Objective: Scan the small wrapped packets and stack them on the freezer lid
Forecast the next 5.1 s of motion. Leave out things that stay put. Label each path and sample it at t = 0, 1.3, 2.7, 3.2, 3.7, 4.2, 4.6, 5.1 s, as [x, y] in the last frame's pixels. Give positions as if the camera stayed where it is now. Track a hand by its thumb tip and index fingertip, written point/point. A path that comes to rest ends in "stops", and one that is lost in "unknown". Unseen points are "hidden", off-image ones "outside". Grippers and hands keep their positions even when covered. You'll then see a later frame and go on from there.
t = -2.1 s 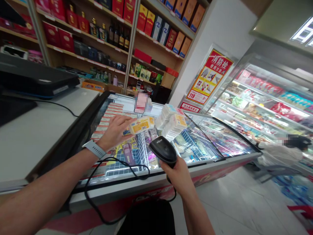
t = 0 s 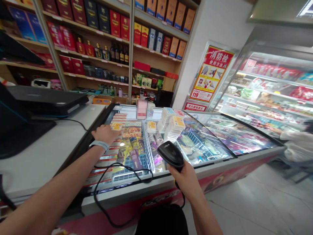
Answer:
black handheld barcode scanner: [171, 155] [186, 165] [160, 152] [160, 153] [160, 153] [161, 155] [163, 156] [169, 157]
yellow-label wrapped packet: [152, 125] [153, 127] [142, 132] [142, 132] [142, 131] [119, 122] [115, 126] [116, 125]
left hand: [123, 130]/[111, 131] [156, 131]/[147, 128] [138, 138]/[139, 128] [138, 138]/[138, 128] [138, 139]/[138, 128] [122, 128]/[114, 123] [120, 130]/[110, 130] [122, 128]/[112, 122]
right hand: [168, 164]/[168, 162] [184, 174]/[183, 173] [159, 162]/[160, 160] [160, 162]/[160, 160] [159, 163]/[159, 160] [159, 164]/[160, 162] [162, 164]/[162, 162] [169, 166]/[168, 164]

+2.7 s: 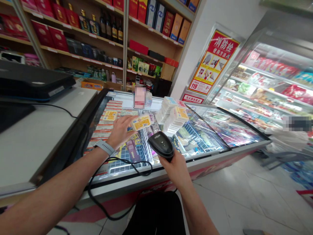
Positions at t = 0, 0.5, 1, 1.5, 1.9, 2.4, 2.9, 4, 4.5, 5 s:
black handheld barcode scanner: [161, 145] [162, 146] [161, 146] [162, 148] [165, 148] [171, 150] [184, 152] [180, 156] [165, 147] [158, 135]
yellow-label wrapped packet: [141, 122] [141, 123] [141, 122] [114, 110] [110, 114] stops
purple-label wrapped packet: [151, 118] [151, 118] [151, 118] [151, 118] [151, 118] [151, 118] [151, 118] [140, 124] [142, 122] [140, 119]
left hand: [136, 129]/[137, 117] [136, 129]/[137, 118] [136, 130]/[136, 117] [118, 117]/[109, 111] [115, 119]/[103, 118] [118, 117]/[105, 110] [149, 126]/[139, 119] [139, 132]/[138, 120] [137, 130]/[138, 118] [134, 126]/[134, 114]
right hand: [161, 156]/[161, 153] [162, 155]/[161, 153] [161, 156]/[161, 153] [161, 157]/[161, 155] [164, 158]/[163, 155] [171, 159]/[170, 157] [184, 162]/[182, 159] [180, 165]/[178, 162] [164, 157]/[164, 153] [159, 145]/[160, 141]

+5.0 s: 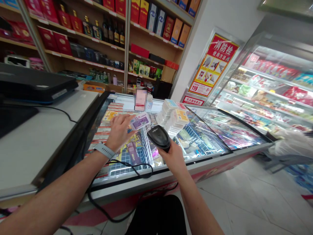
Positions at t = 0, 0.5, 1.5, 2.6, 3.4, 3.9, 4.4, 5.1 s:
black handheld barcode scanner: [159, 138] [152, 135] [153, 135] [179, 144] [195, 145] [208, 145] [208, 139] [235, 155]
purple-label wrapped packet: [140, 121] [137, 119] [122, 113] [109, 114] stops
left hand: [135, 128]/[135, 117] [134, 127]/[132, 114] [124, 121]/[116, 112] unknown
right hand: [160, 148]/[160, 144] [156, 147]/[156, 144] [156, 147]/[156, 143] [180, 154]/[178, 153] unknown

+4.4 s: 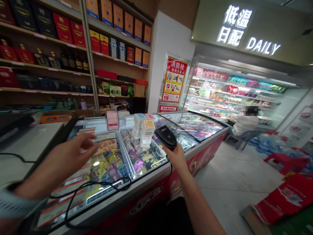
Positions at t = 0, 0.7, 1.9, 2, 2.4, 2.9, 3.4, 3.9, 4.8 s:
black handheld barcode scanner: [166, 137] [185, 143] [129, 145] [127, 145] [126, 146] [125, 146] [129, 144] [133, 144] [169, 144]
yellow-label wrapped packet: [149, 124] [149, 124] [103, 137] [103, 138] [103, 139] [104, 138] [86, 135] [77, 141] [74, 141]
right hand: [162, 145]/[163, 141] [181, 150]/[180, 151] [132, 153]/[131, 150] [131, 154]/[130, 151] [130, 154]/[130, 152] [130, 155]/[129, 153] [133, 154]/[133, 151] [136, 154]/[136, 151] [168, 151]/[168, 150]

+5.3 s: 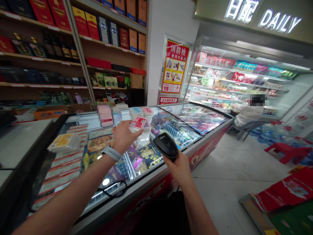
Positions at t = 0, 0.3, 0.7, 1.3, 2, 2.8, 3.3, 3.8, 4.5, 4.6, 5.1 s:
black handheld barcode scanner: [165, 146] [150, 143] [123, 144] [118, 145] [119, 145] [124, 146] [129, 146] [139, 144] [170, 146] [170, 146] [157, 145]
red-label wrapped packet: [138, 123] [115, 132] [93, 134] [90, 134] [91, 133] [59, 139] [65, 137] stops
purple-label wrapped packet: hidden [144, 123] [144, 123] [144, 123] [144, 123] [144, 123] [144, 123] [144, 123] [144, 123] [143, 123] [126, 128]
left hand: [142, 129]/[133, 122] [114, 141]/[110, 128] [90, 146]/[85, 132] [87, 146]/[80, 132] [87, 146]/[81, 132] [66, 142]/[58, 144] [77, 148]/[46, 136] [85, 138]/[55, 126] [152, 129]/[136, 121] [150, 129]/[136, 122] [127, 137]/[122, 122]
right hand: [165, 155]/[165, 152] [150, 153]/[151, 151] [127, 155]/[128, 153] [123, 156]/[122, 152] [124, 156]/[122, 152] [128, 157]/[128, 154] [133, 157]/[133, 154] [143, 157]/[143, 154] [168, 155]/[168, 151] [168, 155]/[168, 152] [156, 155]/[157, 153]

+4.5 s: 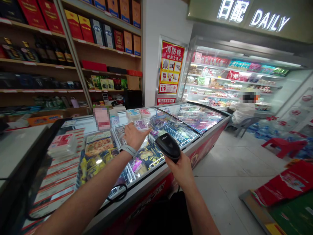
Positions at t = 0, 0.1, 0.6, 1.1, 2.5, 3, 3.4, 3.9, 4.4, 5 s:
black handheld barcode scanner: [168, 146] [167, 146] [154, 147] [129, 146] [128, 147] [129, 149] [131, 149] [146, 147] [165, 148] [164, 149]
purple-label wrapped packet: [141, 125] [141, 125] [123, 130] [106, 137] [101, 135] [59, 138] stops
left hand: [150, 130]/[133, 123] [148, 130]/[133, 124] [125, 140]/[118, 125] [103, 148]/[100, 132] [99, 147]/[92, 132] [68, 143]/[46, 139] unknown
right hand: [166, 155]/[166, 152] [166, 156]/[166, 153] [154, 157]/[155, 155] [132, 157]/[131, 154] [130, 157]/[130, 155] [132, 159]/[132, 157] [134, 160]/[134, 157] [147, 158]/[148, 155] [164, 158]/[165, 156] [163, 159]/[164, 158]

